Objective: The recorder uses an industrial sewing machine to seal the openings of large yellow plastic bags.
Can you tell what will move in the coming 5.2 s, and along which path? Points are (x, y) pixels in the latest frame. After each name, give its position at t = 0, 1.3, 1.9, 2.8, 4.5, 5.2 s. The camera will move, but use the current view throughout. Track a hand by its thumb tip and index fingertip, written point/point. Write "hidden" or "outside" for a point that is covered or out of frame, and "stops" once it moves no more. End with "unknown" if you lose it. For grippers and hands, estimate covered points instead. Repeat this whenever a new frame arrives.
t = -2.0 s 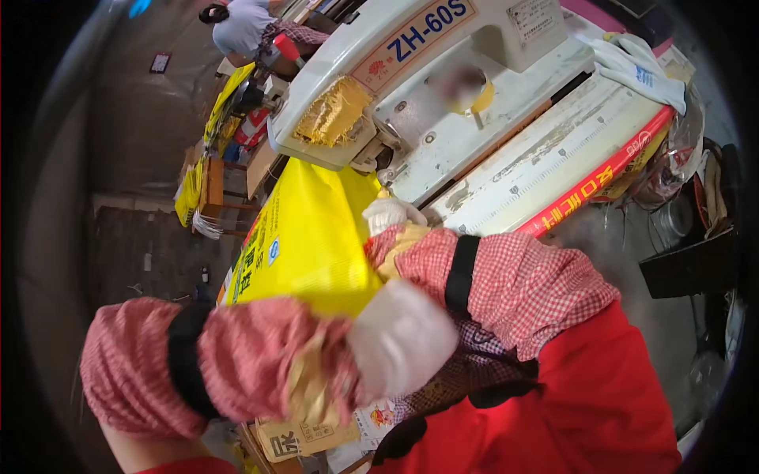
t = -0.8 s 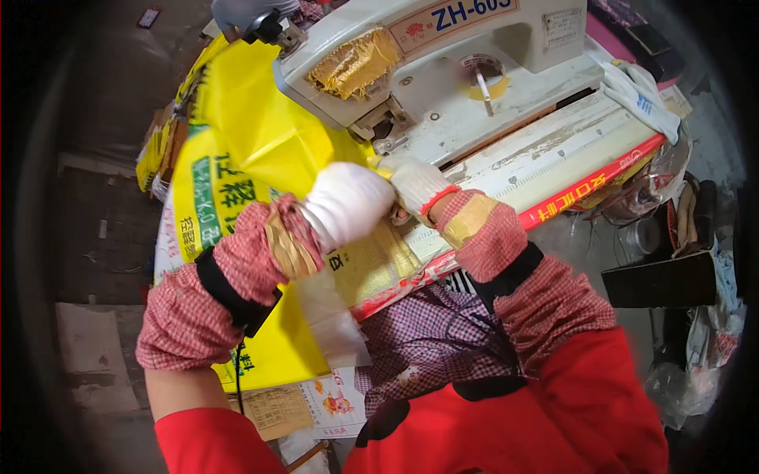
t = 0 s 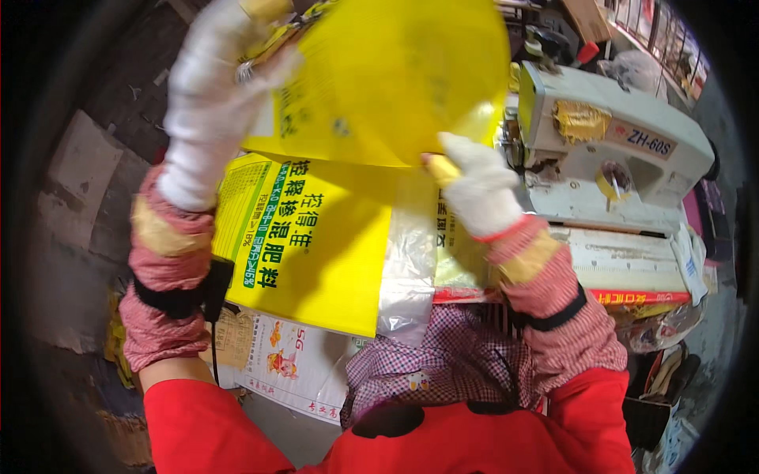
yellow printed plastic bag: (391, 83) (355, 208) (344, 206) (358, 172) (351, 181) (345, 201)
white marker pen: (615, 186) (615, 186) (615, 186) (609, 189) (555, 258) (510, 240)
left hand: (284, 54)/outside (202, 310)/(201, 302) (151, 216)/(151, 201) (445, 303)/(456, 268) (451, 272)/(459, 231) (455, 273)/(463, 219)
right hand: (427, 157)/(434, 154) (515, 227)/(509, 210) (499, 240)/(495, 224) (595, 198)/(611, 180) (512, 250)/(511, 250) (475, 250)/(480, 246)

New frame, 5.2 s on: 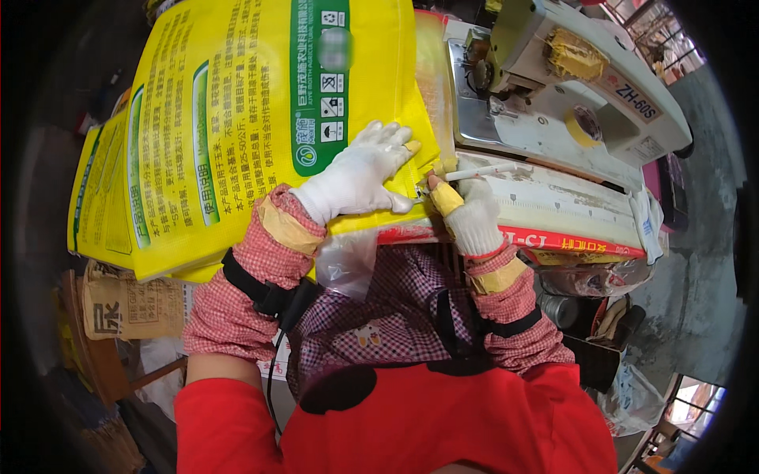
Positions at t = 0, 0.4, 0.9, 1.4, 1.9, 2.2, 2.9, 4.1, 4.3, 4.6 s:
yellow printed plastic bag: (267, 124) (262, 139) (269, 147) (268, 136) (259, 101) (253, 99) (273, 96) (202, 179) (196, 185) (197, 189)
white marker pen: (477, 172) (466, 174) (466, 172) (510, 169) (583, 129) hidden hidden (583, 137) stops
left hand: (404, 207)/(413, 144) (407, 207)/(420, 150) (413, 205)/(423, 148) (408, 209)/(419, 150) (397, 214)/(408, 154) (391, 218)/(406, 162) (291, 239)/(296, 189) (89, 206)/(96, 196) (150, 113)/(156, 109) (222, 84)/(223, 103)
right hand: (429, 181)/(433, 177) (426, 188)/(432, 183) (427, 186)/(432, 181) (459, 173)/(458, 172) (579, 124)/(582, 122) (572, 130)/(575, 128) (575, 144)/(579, 127) (387, 141)/(397, 107) (331, 123)/(339, 100) (320, 143)/(320, 131)

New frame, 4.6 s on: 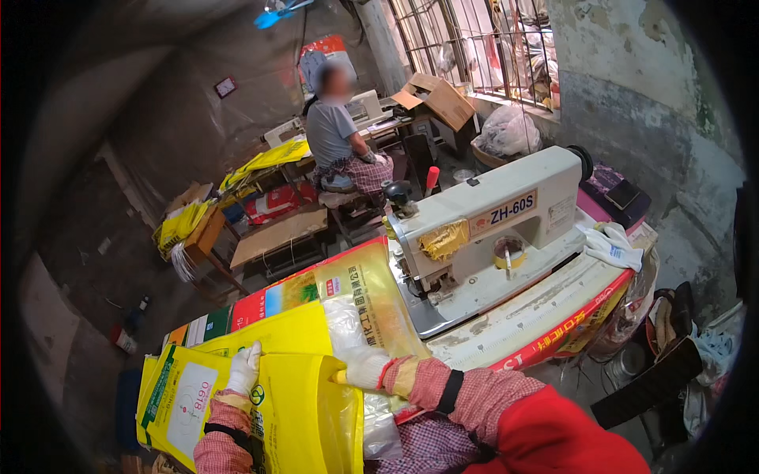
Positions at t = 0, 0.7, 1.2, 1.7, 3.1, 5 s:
yellow printed plastic bag: (263, 415) (233, 413) (246, 405) (271, 423) outside outside
yellow printed plastic bag: (279, 335) (279, 335) (279, 335) (279, 335) (279, 335) (272, 416)
left hand: (258, 346)/(262, 356) (319, 370)/(312, 379) (331, 364)/(324, 367) outside outside outside/(254, 470)
right hand: (335, 375)/(333, 366) (369, 441)/(368, 435) (351, 437)/(352, 432) (337, 410)/(326, 393) (396, 463)/(388, 467) outside

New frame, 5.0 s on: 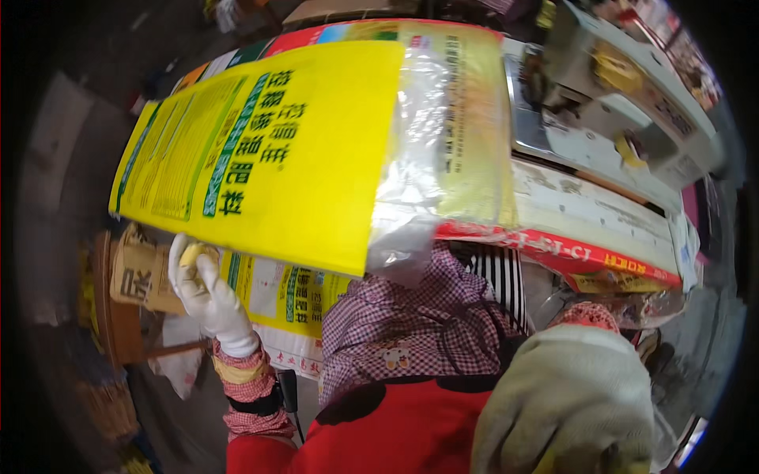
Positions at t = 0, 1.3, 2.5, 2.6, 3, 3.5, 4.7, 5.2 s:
yellow printed plastic bag: (267, 160) (254, 132) (256, 146) (257, 151) (245, 138) (257, 182) (367, 154) (366, 154)
left hand: (214, 256)/(212, 245) (391, 257)/(391, 238) (247, 88)/(239, 98) (237, 94)/(229, 101) (286, 247)/(284, 239) (353, 82)/(359, 75) outside outside
right hand: outside (405, 158)/(401, 165) (325, 277)/(300, 271) (334, 255)/(315, 249) (337, 66)/(338, 86) (274, 139)/(269, 124) (483, 163)/(496, 145) (444, 164)/(446, 159)

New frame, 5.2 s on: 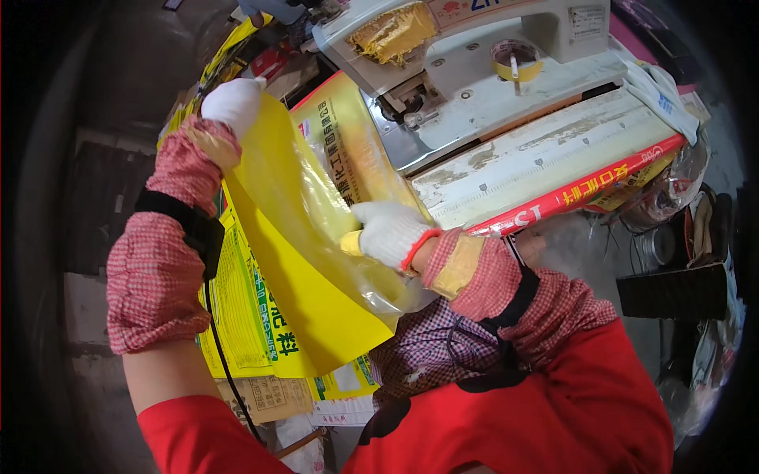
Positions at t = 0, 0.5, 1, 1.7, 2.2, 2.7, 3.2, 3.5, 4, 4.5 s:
yellow printed plastic bag: (296, 267) (378, 282) (393, 267) (364, 206) (353, 204) (333, 195) (325, 191) (324, 152) (329, 159) (294, 170)
left hand: (258, 93)/(254, 93) (341, 116)/(347, 105) (375, 114)/(379, 110) (347, 89)/(348, 84) (395, 131)/(387, 117) (427, 169)/(411, 177) (362, 134)/(354, 129) (294, 223)/(287, 217) (357, 250)/(313, 232) (215, 182)/(203, 168)
right hand: (344, 240)/(355, 227) (423, 247)/(428, 241) (484, 254)/(478, 225) (432, 200)/(425, 176) (410, 153)/(406, 148) (401, 156)/(395, 155) (399, 160)/(392, 157) (389, 167)/(384, 163) (389, 166)/(383, 162) (384, 159)/(380, 158)

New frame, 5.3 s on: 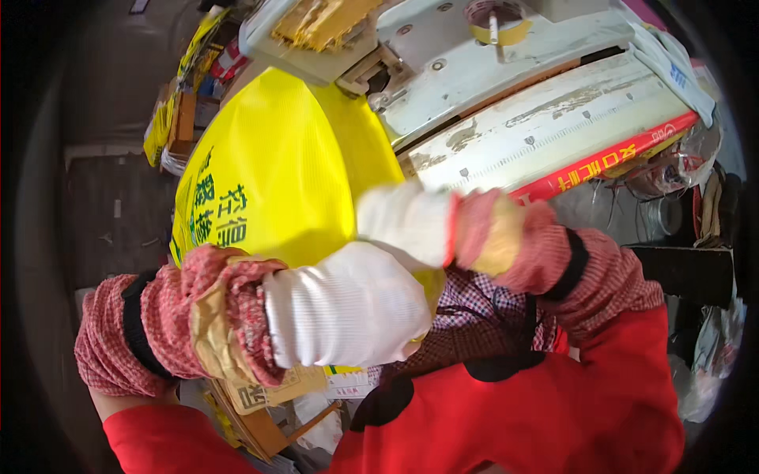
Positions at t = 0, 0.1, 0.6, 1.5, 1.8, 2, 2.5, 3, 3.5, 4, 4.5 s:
yellow printed plastic bag: (285, 178) (286, 185) (274, 145) (275, 157) (264, 139) (252, 154) (271, 151) (283, 119) (268, 158) (276, 154) (267, 166)
left hand: (410, 344)/(391, 332) (399, 338)/(381, 326) (396, 320)/(380, 297) (245, 168)/(226, 141) (220, 206)/(208, 194) (326, 314)/(317, 308) (405, 290)/(404, 288) (350, 256)/(391, 215) (403, 295)/(399, 284) (339, 223)/(344, 210) (371, 239)/(377, 214)
right hand: (379, 241)/(377, 237) (387, 142)/(388, 127) (382, 217)/(385, 200) (315, 177)/(315, 165) (300, 172)/(293, 162) (375, 162)/(361, 166) (370, 136)/(349, 145) (350, 206)/(355, 199) (358, 194)/(364, 173) (415, 210)/(419, 179) (404, 181)/(398, 187)

